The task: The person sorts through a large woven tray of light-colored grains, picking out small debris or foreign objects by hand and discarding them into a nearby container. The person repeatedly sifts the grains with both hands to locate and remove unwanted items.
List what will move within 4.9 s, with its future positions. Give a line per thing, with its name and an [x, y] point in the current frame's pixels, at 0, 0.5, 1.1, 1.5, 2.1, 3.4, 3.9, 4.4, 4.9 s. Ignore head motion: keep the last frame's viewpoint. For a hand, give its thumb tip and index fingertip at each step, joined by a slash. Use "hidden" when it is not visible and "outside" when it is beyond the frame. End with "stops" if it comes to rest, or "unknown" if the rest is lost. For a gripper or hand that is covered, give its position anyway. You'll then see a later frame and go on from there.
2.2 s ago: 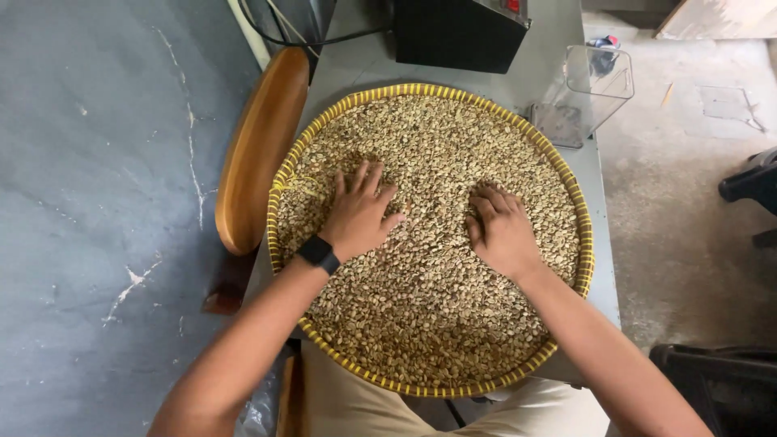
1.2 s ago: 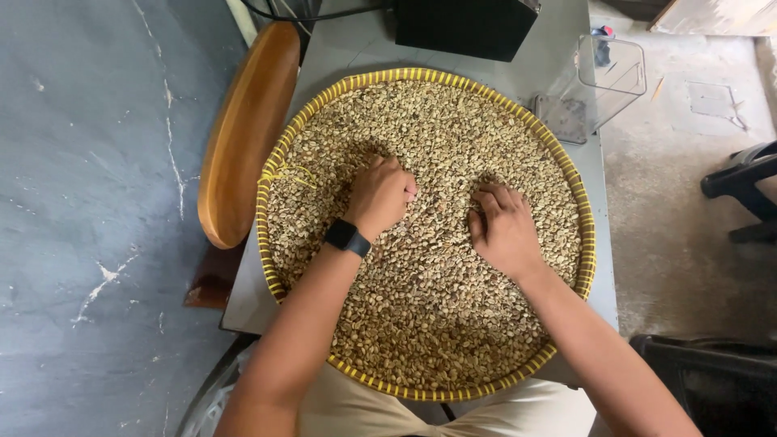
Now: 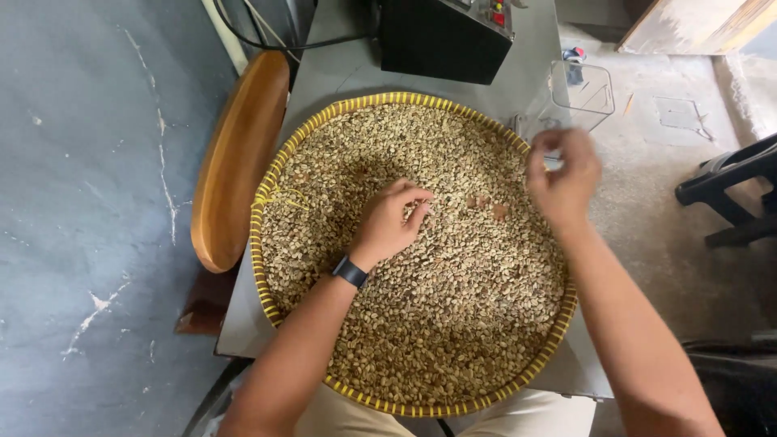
small debris bit: hidden hidden [410, 248] [419, 227] hidden hidden hidden hidden hidden
small debris bit: hidden hidden hidden hidden hidden hidden [450, 198] [468, 194] hidden
left hand: [425, 208]/[431, 199] [400, 231]/[403, 232] [399, 254]/[405, 256] [411, 231]/[413, 229] [411, 223]/[416, 217] [405, 217]/[409, 220] [407, 214]/[411, 216] [411, 215]/[413, 216] [408, 214]/[409, 223]
right hand: [540, 141]/[536, 144] [506, 138]/[500, 140] [416, 252]/[411, 248] [420, 238]/[415, 227] [547, 119]/[546, 124] [446, 200]/[443, 198] [460, 204]/[454, 202] [474, 198]/[466, 200] [610, 77]/[599, 74]

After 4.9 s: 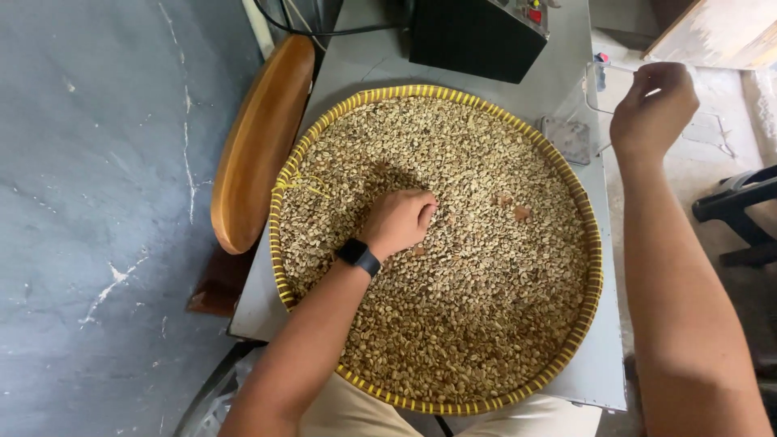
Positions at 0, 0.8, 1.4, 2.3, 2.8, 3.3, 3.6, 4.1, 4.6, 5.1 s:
small debris bit: hidden hidden hidden hidden hidden [479, 180] [463, 196] [463, 198] hidden hidden
left hand: [429, 208]/[429, 217] [422, 192]/[393, 152] [445, 214]/[445, 209] [421, 193]/[422, 187] [420, 194]/[422, 186] [421, 193]/[423, 187] [445, 197]/[449, 193] [446, 206]/[448, 203] [437, 197]/[437, 192] [430, 195]/[430, 191]
right hand: [652, 81]/[640, 77] [426, 258]/[443, 203] [453, 235]/[457, 232] [469, 194]/[464, 179] [466, 195]/[464, 190] [486, 182]/[482, 186] [469, 202]/[464, 201] [468, 206]/[458, 200] [591, 199]/[592, 196] [558, 203]/[555, 199]

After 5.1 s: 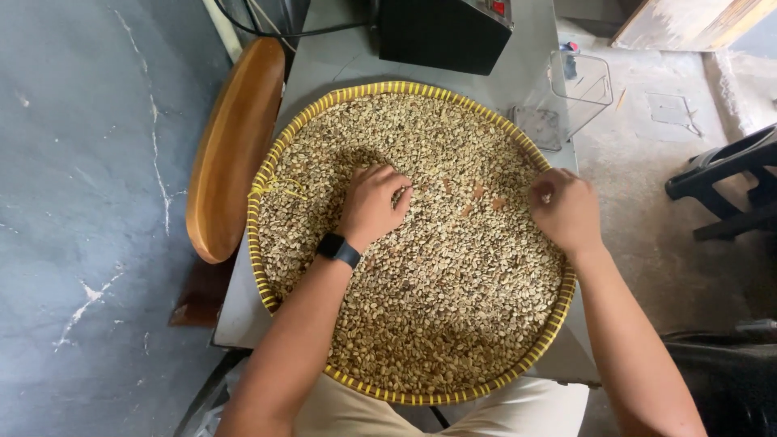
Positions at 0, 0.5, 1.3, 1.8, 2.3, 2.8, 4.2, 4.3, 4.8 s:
left hand: [408, 191]/[408, 187] [407, 190]/[406, 189] [406, 189]/[407, 190] [406, 192]/[406, 192] [407, 194]/[406, 193] [408, 193]/[407, 191] [386, 145]/[385, 143] [387, 142]/[384, 145] [397, 139]/[392, 142]
right hand: [533, 191]/[530, 188] [473, 250]/[463, 250] [475, 246]/[466, 245] [471, 252]/[464, 254] [469, 255]/[466, 258] [557, 131]/[552, 129] [444, 212]/[459, 179] stops

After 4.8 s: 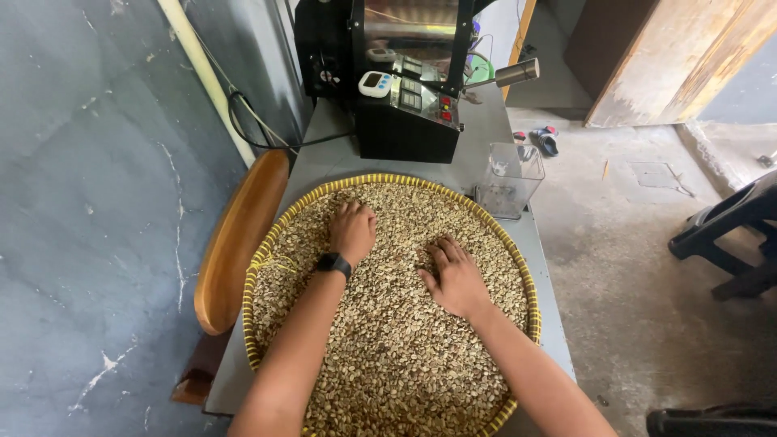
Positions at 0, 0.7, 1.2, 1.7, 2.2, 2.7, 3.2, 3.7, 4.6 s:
left hand: [374, 218]/[371, 221] [411, 267]/[410, 263] [396, 266]/[396, 267] [419, 297]/[422, 289] [476, 416]/[499, 367] [393, 259]/[384, 226] [438, 335]/[439, 338] [443, 317]/[444, 318] [437, 310]/[445, 316]
right hand: [415, 276]/[427, 250] [416, 268]/[418, 279] [531, 148]/[531, 151] [471, 302]/[477, 270] [477, 298]/[483, 266] [474, 300]/[479, 275] [472, 300]/[477, 277] [472, 301]/[477, 279] [448, 318]/[442, 312]

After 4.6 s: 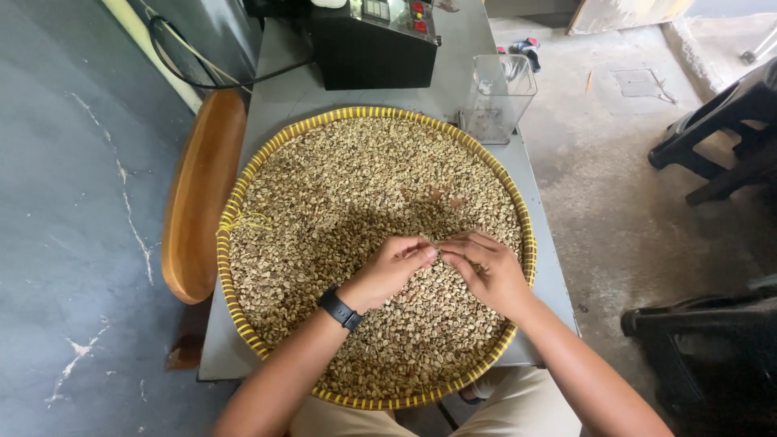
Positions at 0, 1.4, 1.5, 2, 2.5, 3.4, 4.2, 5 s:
left hand: [431, 251]/[439, 256] [378, 221]/[376, 222] [378, 221]/[376, 221] [376, 221]/[376, 220] [373, 219]/[374, 221] stops
right hand: [444, 259]/[437, 253] [463, 190]/[455, 191] [462, 193]/[456, 193] [460, 198]/[465, 198] [459, 188]/[459, 185] [517, 91]/[512, 91] [469, 206]/[473, 204] [534, 63]/[527, 64]

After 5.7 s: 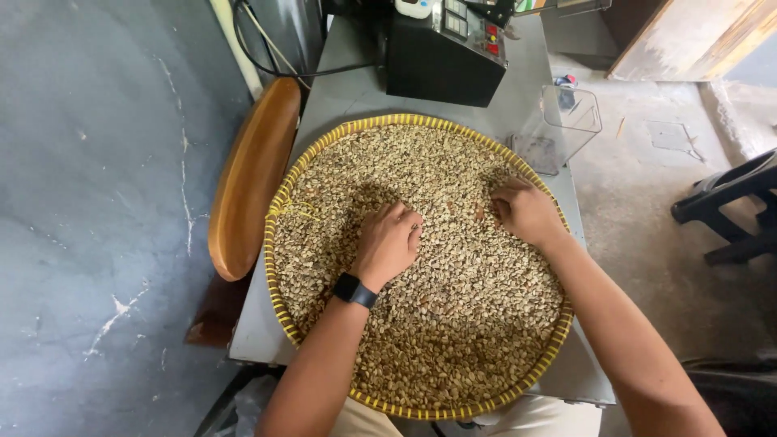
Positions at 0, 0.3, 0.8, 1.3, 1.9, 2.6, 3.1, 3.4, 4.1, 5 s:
left hand: [415, 230]/[417, 224] [416, 231]/[418, 225] [413, 232]/[417, 225] [412, 231]/[417, 224] [411, 230]/[418, 224] [413, 231]/[418, 224] [414, 228]/[415, 227] [445, 236]/[450, 229] [509, 386]/[554, 374] [344, 219]/[348, 217]
right hand: [497, 206]/[491, 202] [495, 207]/[496, 205] [491, 203]/[495, 203] [491, 203]/[490, 201] [489, 195]/[488, 194] [576, 118]/[567, 121] [604, 94]/[593, 93] [520, 207]/[505, 206] [510, 254]/[512, 240] [504, 258]/[510, 240]

